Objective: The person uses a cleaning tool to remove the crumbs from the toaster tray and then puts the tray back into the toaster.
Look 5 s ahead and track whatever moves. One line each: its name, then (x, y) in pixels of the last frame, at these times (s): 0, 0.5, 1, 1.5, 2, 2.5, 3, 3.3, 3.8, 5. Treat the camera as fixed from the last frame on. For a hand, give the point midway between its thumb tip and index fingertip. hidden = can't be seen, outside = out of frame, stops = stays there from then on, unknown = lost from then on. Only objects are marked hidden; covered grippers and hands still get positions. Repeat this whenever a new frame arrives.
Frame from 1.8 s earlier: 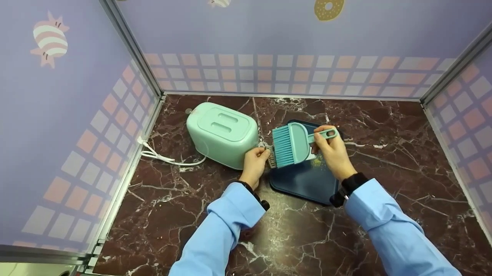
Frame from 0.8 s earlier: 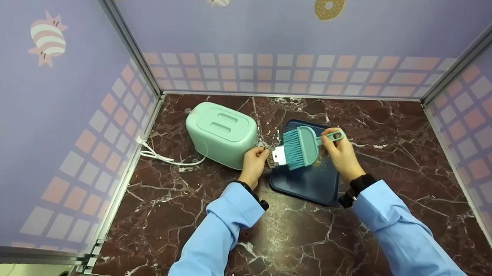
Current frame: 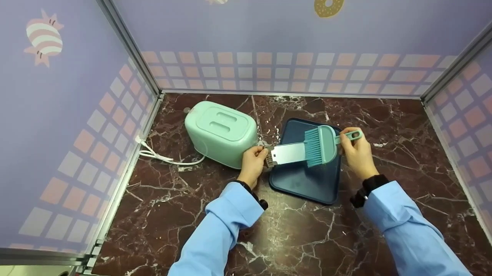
teal hand brush: (326, 144) (329, 144) (333, 145) (337, 142) (339, 133) (336, 132) (334, 136) (335, 141) (336, 144) (337, 148)
right hand: (339, 131) (342, 131) (345, 131) (350, 128) (355, 124) (347, 126) (345, 129) (347, 131) (348, 133) (350, 135)

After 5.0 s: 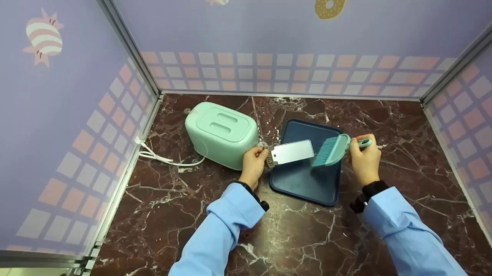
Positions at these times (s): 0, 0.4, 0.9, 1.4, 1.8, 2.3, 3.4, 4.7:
teal hand brush: (338, 150) (341, 145) (328, 133) (306, 132) (298, 135) (303, 137) (334, 137) (316, 134)
right hand: (351, 137) (356, 132) (344, 124) (322, 123) (313, 126) (317, 128) (347, 128) (333, 126)

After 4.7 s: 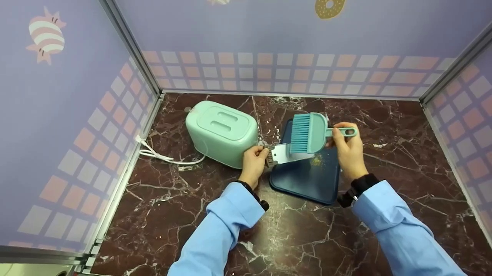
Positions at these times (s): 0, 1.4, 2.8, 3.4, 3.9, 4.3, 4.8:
teal hand brush: (316, 133) (306, 143) (329, 142) (333, 137) (333, 133) (332, 134) (333, 142)
right hand: (333, 124) (320, 132) (341, 132) (348, 129) (345, 127) (342, 128) (343, 134)

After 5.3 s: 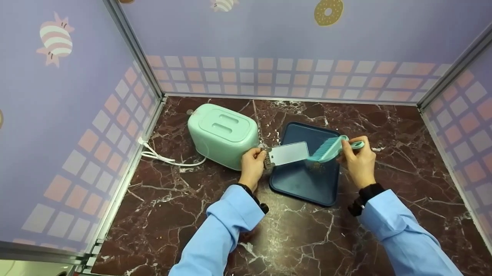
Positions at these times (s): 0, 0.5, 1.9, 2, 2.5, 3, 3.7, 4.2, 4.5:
teal hand brush: (333, 150) (334, 146) (293, 149) (295, 149) (309, 147) (321, 146) (327, 145) stops
right hand: (342, 139) (346, 136) (308, 137) (308, 138) (322, 137) (333, 137) (338, 137) (344, 136) (343, 135)

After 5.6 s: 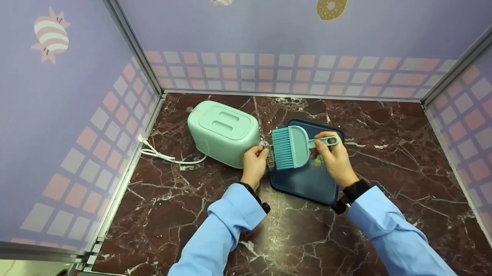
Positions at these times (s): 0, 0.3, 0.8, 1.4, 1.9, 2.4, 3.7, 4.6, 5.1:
teal hand brush: (298, 146) (295, 148) (306, 148) (325, 146) (332, 147) (333, 140) (333, 145) (337, 148) (343, 140)
right hand: (313, 136) (310, 139) (319, 138) (337, 137) (344, 137) (347, 133) (344, 137) (349, 140) (353, 137)

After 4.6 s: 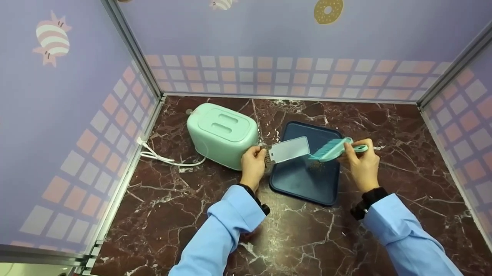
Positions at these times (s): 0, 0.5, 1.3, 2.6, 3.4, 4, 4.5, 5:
teal hand brush: (335, 150) (340, 141) (364, 135) (380, 160) (379, 165) stops
metal toaster crumb tray: (288, 150) (289, 150) (289, 150) (289, 150) (288, 150) (290, 148) (300, 141) (311, 143)
left hand: (262, 146) (263, 147) (263, 147) (263, 146) (263, 147) (265, 146) (277, 147) (288, 150)
right hand: (347, 141) (350, 138) (370, 138) (389, 164) (382, 178) (381, 174) (322, 157) (297, 162)

